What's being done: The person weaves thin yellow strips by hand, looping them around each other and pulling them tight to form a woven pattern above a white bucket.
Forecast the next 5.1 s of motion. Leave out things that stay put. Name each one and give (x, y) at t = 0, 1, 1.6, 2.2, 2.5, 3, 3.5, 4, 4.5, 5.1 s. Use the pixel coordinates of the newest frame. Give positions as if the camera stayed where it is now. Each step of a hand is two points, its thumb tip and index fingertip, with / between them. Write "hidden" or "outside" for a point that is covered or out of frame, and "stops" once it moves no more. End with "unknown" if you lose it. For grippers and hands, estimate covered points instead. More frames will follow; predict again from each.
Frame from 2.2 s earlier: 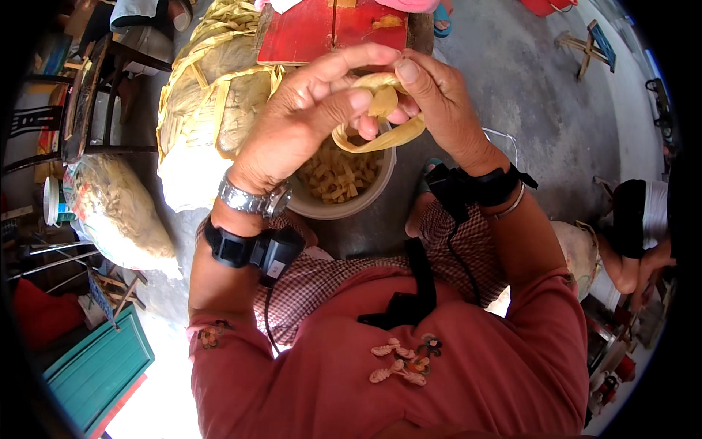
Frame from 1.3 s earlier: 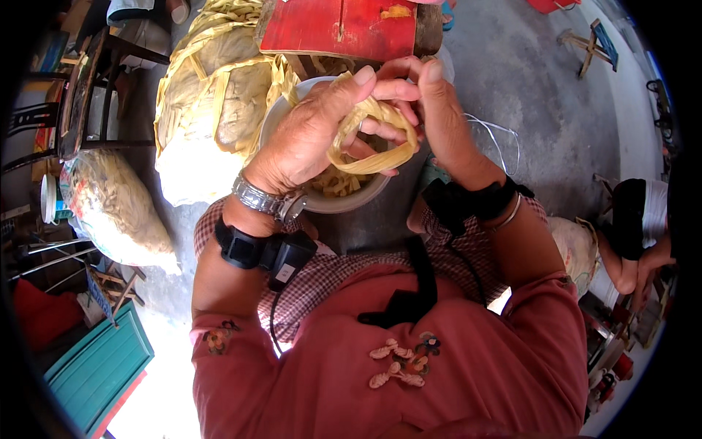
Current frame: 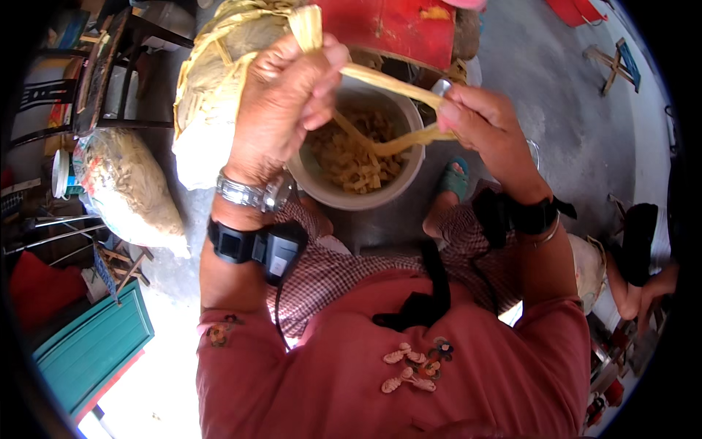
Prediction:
long thin yellow strip: (422, 115) (389, 156) (398, 149) (390, 147) (406, 146) (405, 149) (383, 140) (381, 158) (432, 99) (419, 108)
left hand: (332, 52)/(344, 48) (387, 116)/(400, 140) (388, 144)/(391, 146) (385, 128)/(378, 118) (399, 140)/(416, 95) (412, 100)/(429, 94) (371, 83)/(431, 111) (354, 66)/(414, 100) (364, 53)/(393, 62) (356, 63)/(369, 58)
right hand: (440, 110)/(439, 126) (348, 252)/(351, 236) (407, 98)/(395, 112) (403, 114)/(396, 132) (428, 109)/(415, 112) (430, 93)/(423, 77) (467, 93)/(462, 106) (416, 122)/(413, 130) (460, 107)/(456, 119) (432, 109)/(431, 133)

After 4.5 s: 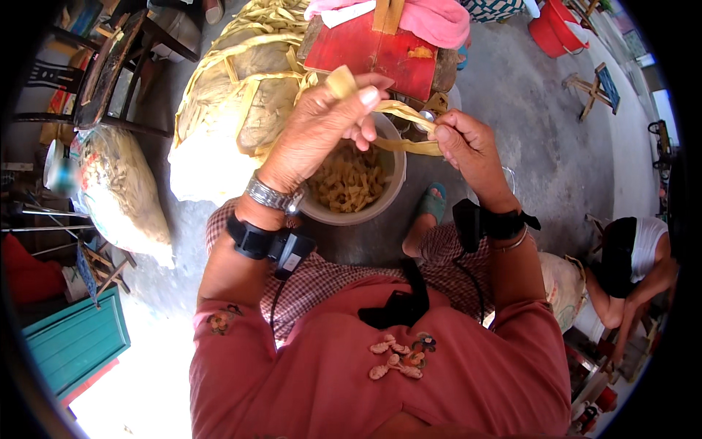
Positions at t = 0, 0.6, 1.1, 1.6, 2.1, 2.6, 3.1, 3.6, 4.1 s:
long thin yellow strip: (415, 123) (404, 129) (410, 22) (369, 169) (356, 161) (343, 160) (341, 157) (356, 160) (361, 194)
left hand: (365, 84)/(386, 92) (359, 91)/(368, 88) (363, 9)/(366, 16) (358, 149)/(365, 148) (349, 150)/(357, 139) (324, 156)/(335, 134) (337, 143)/(342, 122) (361, 130)/(368, 119) (363, 138)/(379, 150)
right hand: (437, 130)/(433, 140) (414, 130)/(412, 150) (427, 32)/(432, 45) (322, 234)/(332, 222) (355, 126)/(351, 131) (337, 135)/(334, 148) (352, 144)/(350, 138) (362, 136)/(360, 120) (363, 164)/(375, 139)

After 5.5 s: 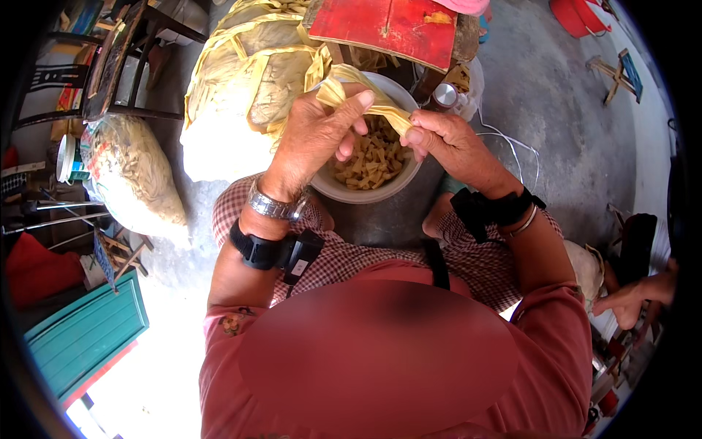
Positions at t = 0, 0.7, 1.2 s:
long thin yellow strip: (393, 115) (395, 111) outside
left hand: (367, 95)/(369, 96) (334, 80)/(337, 76) outside
right hand: (409, 135)/(409, 145) (419, 115)/(425, 147) (439, 13)/(452, 36)

